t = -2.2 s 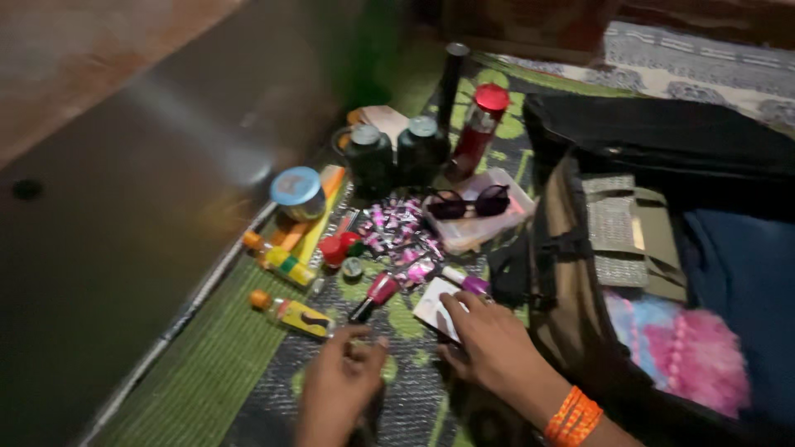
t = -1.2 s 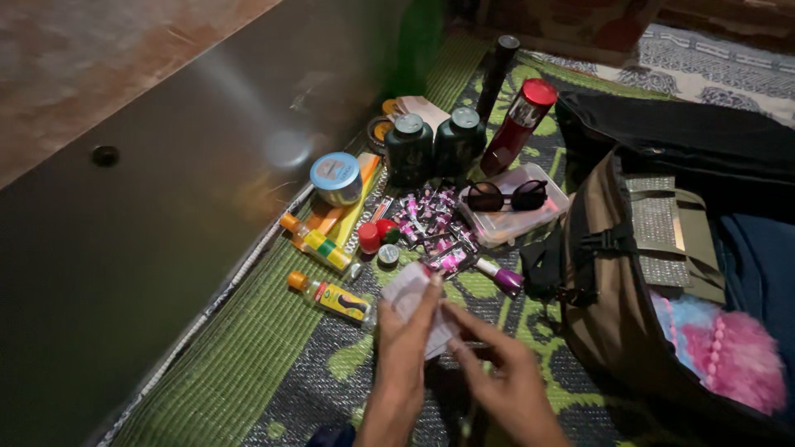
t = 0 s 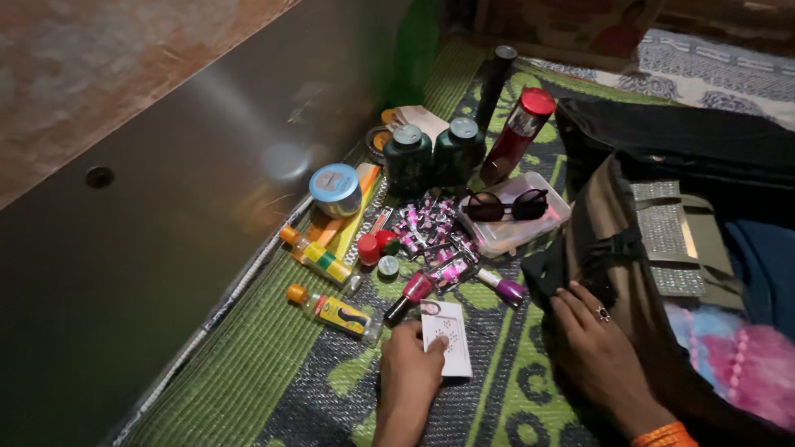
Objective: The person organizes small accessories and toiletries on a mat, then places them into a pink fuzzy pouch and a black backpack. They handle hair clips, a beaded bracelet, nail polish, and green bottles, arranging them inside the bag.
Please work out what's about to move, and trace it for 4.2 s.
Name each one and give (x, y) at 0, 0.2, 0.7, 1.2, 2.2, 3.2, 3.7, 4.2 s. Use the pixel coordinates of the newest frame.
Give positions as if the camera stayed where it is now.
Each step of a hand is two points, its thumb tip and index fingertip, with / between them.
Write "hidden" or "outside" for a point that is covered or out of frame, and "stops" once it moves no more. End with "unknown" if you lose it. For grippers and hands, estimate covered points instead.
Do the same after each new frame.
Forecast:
white bindi card packet: (447, 338) (448, 342) (447, 339) (436, 325) stops
dark green talc bottle: (407, 160) (407, 160) (407, 160) (407, 160) (399, 184) (413, 263) (401, 271) (393, 272)
dark green talc bottle: (458, 153) (458, 153) (458, 153) (458, 153) (458, 153) (458, 153) (458, 153) (455, 170)
black and tan backpack: (683, 267) (675, 267) (649, 246) (604, 206) stops
left hand: (444, 342)/(435, 336) (443, 353)/(432, 337) (417, 341)/(420, 338) (409, 322)/(391, 305) (401, 292)/(376, 282) (443, 280)/(401, 231) (398, 233)/(402, 240) (396, 244)/(396, 242)
right hand: (563, 352)/(555, 297) (580, 341)/(568, 295) (564, 322)/(563, 291) (458, 277)/(456, 246) (387, 201)/(393, 154) (428, 296)/(407, 226) (438, 148)/(489, 91) (445, 183)/(454, 131)

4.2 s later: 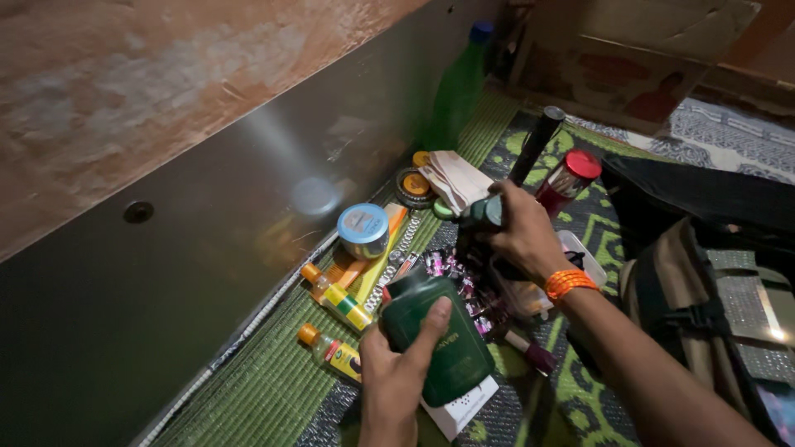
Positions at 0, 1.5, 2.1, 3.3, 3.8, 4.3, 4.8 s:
dark green talc bottle: (436, 335) outside outside outside stops
dark green talc bottle: (487, 221) (535, 258) (535, 258) (535, 258) (487, 245) (507, 246) outside
left hand: (442, 306)/(438, 301) outside/(703, 386) outside (592, 333)/(575, 291) (485, 222)/(463, 207) (505, 255)/(469, 227) outside
right hand: (480, 236)/(492, 185) outside (794, 330)/(788, 292) outside outside (776, 330)/(766, 303) outside

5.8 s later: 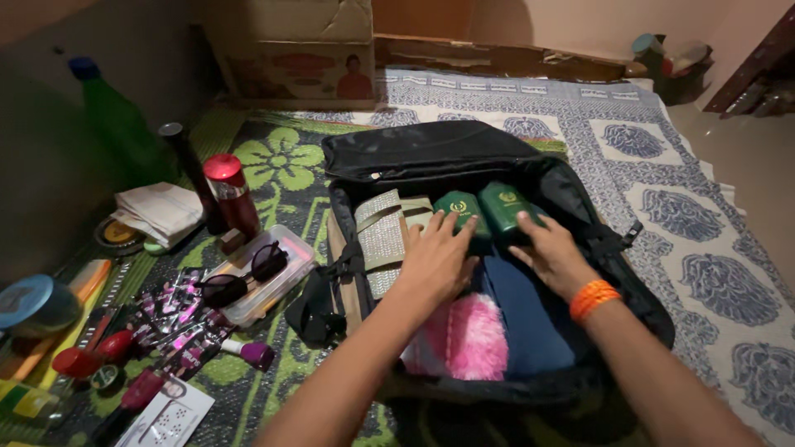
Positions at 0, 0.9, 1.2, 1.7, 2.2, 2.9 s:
dark green talc bottle: (461, 217) (456, 214) (446, 216) (413, 227) (376, 240) hidden
red spray can: (232, 196) (232, 196) (232, 196) (232, 196) (232, 196) (250, 186)
left hand: (474, 263)/(471, 217) (467, 246)/(475, 212) (466, 256)/(473, 209) (215, 258)/(210, 245) (32, 361)/(40, 361) outside
right hand: (522, 217)/(521, 213) (526, 214)/(542, 203) (564, 198)/(547, 202) (405, 182)/(392, 207) (189, 246)/(208, 240) (192, 193)/(223, 158)

